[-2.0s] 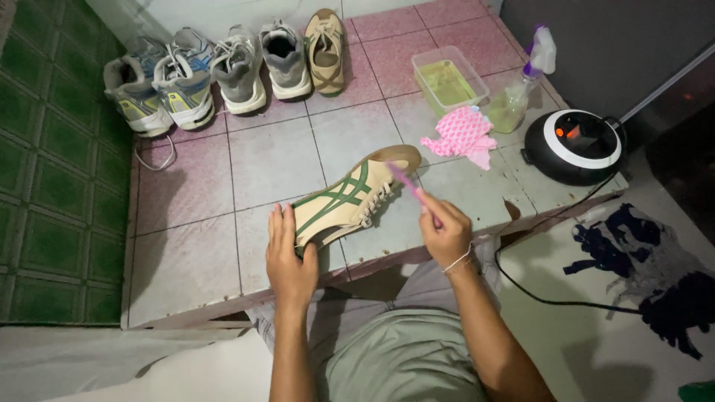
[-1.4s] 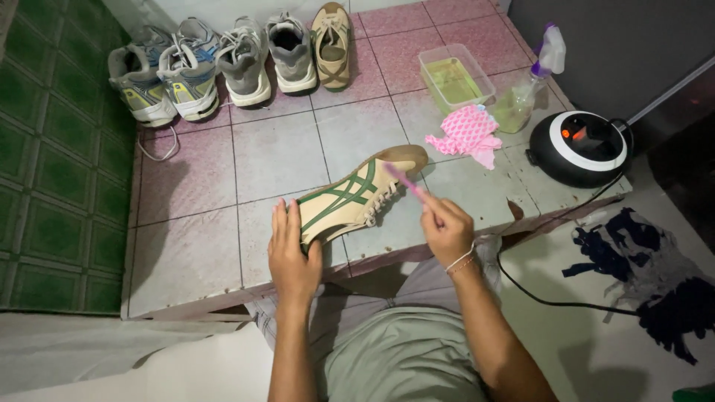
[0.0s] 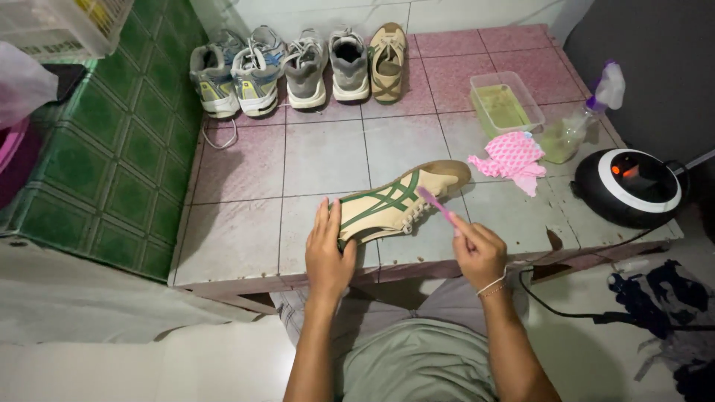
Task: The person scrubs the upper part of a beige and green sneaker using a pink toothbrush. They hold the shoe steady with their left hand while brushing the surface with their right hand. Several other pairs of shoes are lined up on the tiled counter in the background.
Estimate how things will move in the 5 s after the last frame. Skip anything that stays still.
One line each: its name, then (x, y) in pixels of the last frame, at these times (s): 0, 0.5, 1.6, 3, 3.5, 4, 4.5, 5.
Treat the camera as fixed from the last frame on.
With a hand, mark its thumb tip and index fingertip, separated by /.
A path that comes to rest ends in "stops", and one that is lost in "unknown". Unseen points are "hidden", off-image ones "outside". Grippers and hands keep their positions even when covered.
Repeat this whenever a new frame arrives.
pink toothbrush: (445, 211) (452, 208) (457, 206) (464, 203) (420, 237) (418, 233) (404, 236) (504, 182)
right hand: (461, 229)/(453, 213) (464, 228)/(458, 211) (467, 226)/(462, 207) (468, 225)/(464, 208) (438, 250)/(427, 233) (433, 246)/(421, 230) (419, 252)/(407, 235) (500, 192)/(500, 175)

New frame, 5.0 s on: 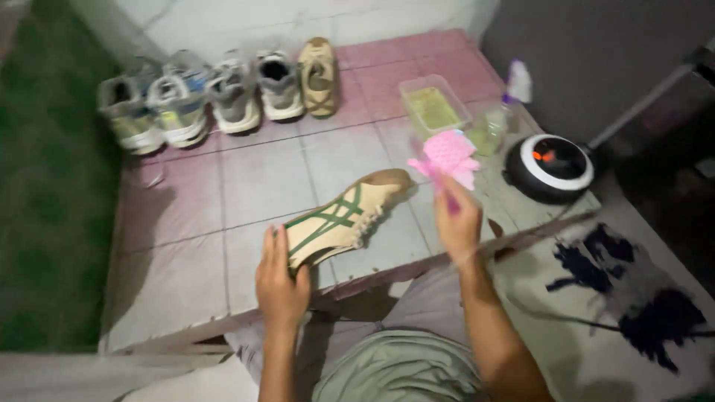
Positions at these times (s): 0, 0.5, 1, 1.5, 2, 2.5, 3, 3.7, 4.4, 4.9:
beige sneaker with green stripes: (343, 219) (339, 222) (346, 222) (346, 221) (342, 219) (345, 226) (348, 231) (349, 235) stops
pink toothbrush: (440, 184) (446, 123) (425, 188) (413, 219) (389, 231) (387, 233) (369, 251) (335, 277) (342, 271) (407, 244)
left hand: (302, 269)/(282, 229) (296, 271)/(280, 230) (300, 270)/(283, 231) (303, 263)/(285, 230) (296, 264)/(292, 238) (297, 273)/(295, 244) (306, 272)/(302, 251) (306, 270)/(283, 258) (300, 275)/(299, 287) (298, 277)/(296, 269)
right hand: (438, 194)/(436, 178) (452, 136)/(448, 119) (431, 203)/(426, 185) (420, 237)/(414, 221) (406, 239)/(397, 222) (399, 247)/(391, 228) (389, 270)/(376, 255) (353, 290)/(337, 275) (358, 284)/(342, 269) (414, 267)/(406, 251)

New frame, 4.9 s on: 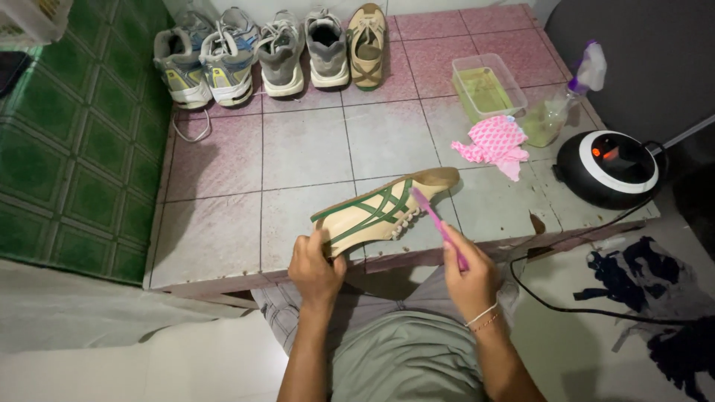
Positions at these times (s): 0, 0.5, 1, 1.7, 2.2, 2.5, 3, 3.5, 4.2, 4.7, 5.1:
beige sneaker with green stripes: (380, 212) (379, 208) (377, 211) (377, 208) (379, 208) (379, 209) (384, 211) (381, 213) (379, 195) (384, 202) (381, 206)
pink toothbrush: (440, 227) (420, 228) (487, 131) (497, 108) (479, 189) (433, 227) (397, 233) (412, 235) (442, 203) (424, 221) (429, 221)
left hand: (326, 244)/(326, 236) (326, 242)/(327, 221) (320, 251)/(323, 223) (319, 251)/(321, 223) (320, 251)/(323, 221) (325, 247)/(325, 220) (331, 255)/(322, 219) (331, 254)/(322, 219) (323, 238)/(318, 210) (329, 245)/(322, 214) (331, 248)/(321, 215)
right hand: (444, 251)/(439, 234) (426, 248)/(421, 228) (486, 148)/(487, 129) (499, 125)/(493, 108) (478, 206)/(481, 185) (439, 246)/(435, 222) (413, 252)/(399, 227) (429, 251)/(417, 226) (450, 227)/(445, 204) (437, 239)/(432, 215) (438, 243)/(429, 227)

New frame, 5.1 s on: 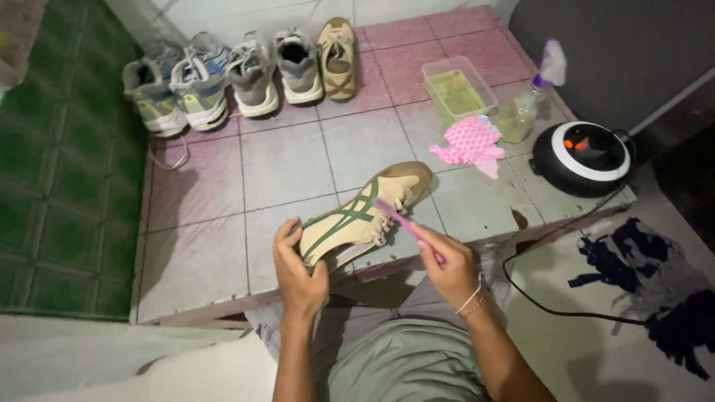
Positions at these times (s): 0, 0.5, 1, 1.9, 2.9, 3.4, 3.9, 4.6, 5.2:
beige sneaker with green stripes: (361, 217) (362, 218) (363, 217) (363, 222) (365, 234) (368, 234) (366, 234) (360, 225) (360, 218)
pink toothbrush: (410, 227) (404, 237) (430, 211) (475, 108) (355, 274) (385, 255) (407, 247) (430, 231) (431, 217)
left hand: (315, 264)/(302, 231) (317, 263)/(302, 232) (323, 258)/(303, 235) (320, 264)/(301, 238) (331, 265)/(292, 237) (330, 266)/(305, 237) (332, 261)/(305, 238) (319, 261)/(297, 230) (313, 260)/(297, 227)
right hand: (421, 248)/(410, 233) (416, 257)/(404, 242) (438, 234)/(430, 216) (484, 122)/(479, 101) (378, 285)/(357, 265) (410, 272)/(388, 249) (428, 262)/(415, 244) (439, 243)/(432, 224) (434, 235)/(430, 215)

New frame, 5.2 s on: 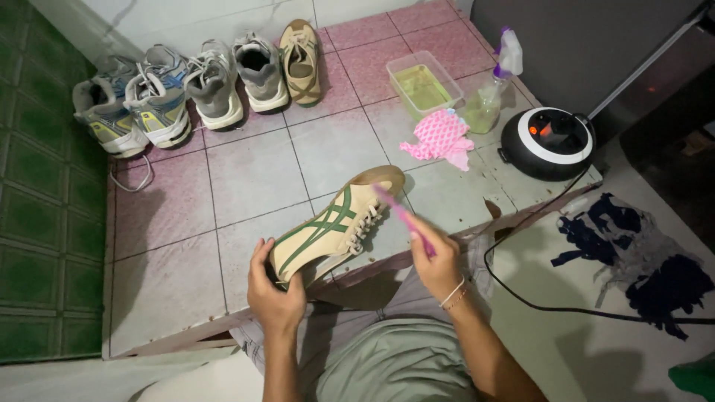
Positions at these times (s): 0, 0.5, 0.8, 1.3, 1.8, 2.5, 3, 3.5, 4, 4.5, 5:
pink toothbrush: (406, 219) (413, 215) (405, 228) (395, 228) (387, 233) (392, 232) (391, 229) (403, 217) (395, 211) (378, 234) (381, 238)
right hand: (411, 236)/(404, 217) (417, 236)/(412, 218) (412, 244)/(409, 226) (405, 242)/(400, 225) (401, 246)/(390, 227) (407, 242)/(397, 223) (404, 242)/(395, 222) (410, 234)/(404, 216) (407, 231)/(396, 216) (389, 256)/(376, 241) (392, 260)/(380, 243)

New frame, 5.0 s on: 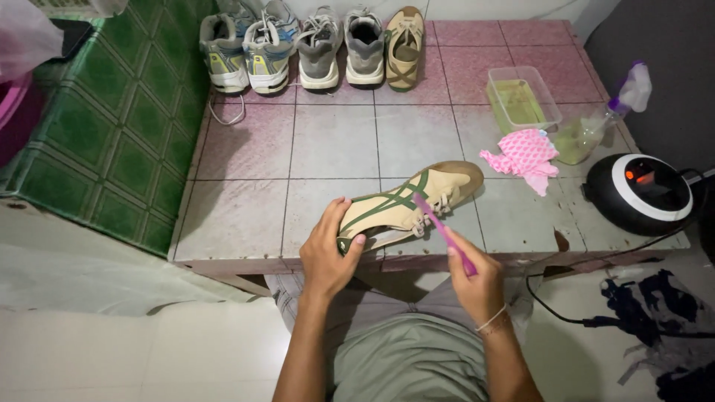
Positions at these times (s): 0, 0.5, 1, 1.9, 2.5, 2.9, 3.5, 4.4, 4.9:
pink toothbrush: (445, 232) (419, 243) (401, 258) (489, 220) (471, 229) (474, 221) (468, 221) stops
left hand: (364, 237)/(349, 202) (364, 241)/(350, 205) (360, 246)/(349, 206) stops
right hand: (450, 257)/(443, 236) (431, 262)/(422, 242) (417, 271)/(408, 249) (494, 237)/(492, 218) (472, 247)/(476, 226) (472, 241)/(475, 217) (468, 240)/(470, 217) (470, 240)/(469, 220) (466, 244)/(466, 223)

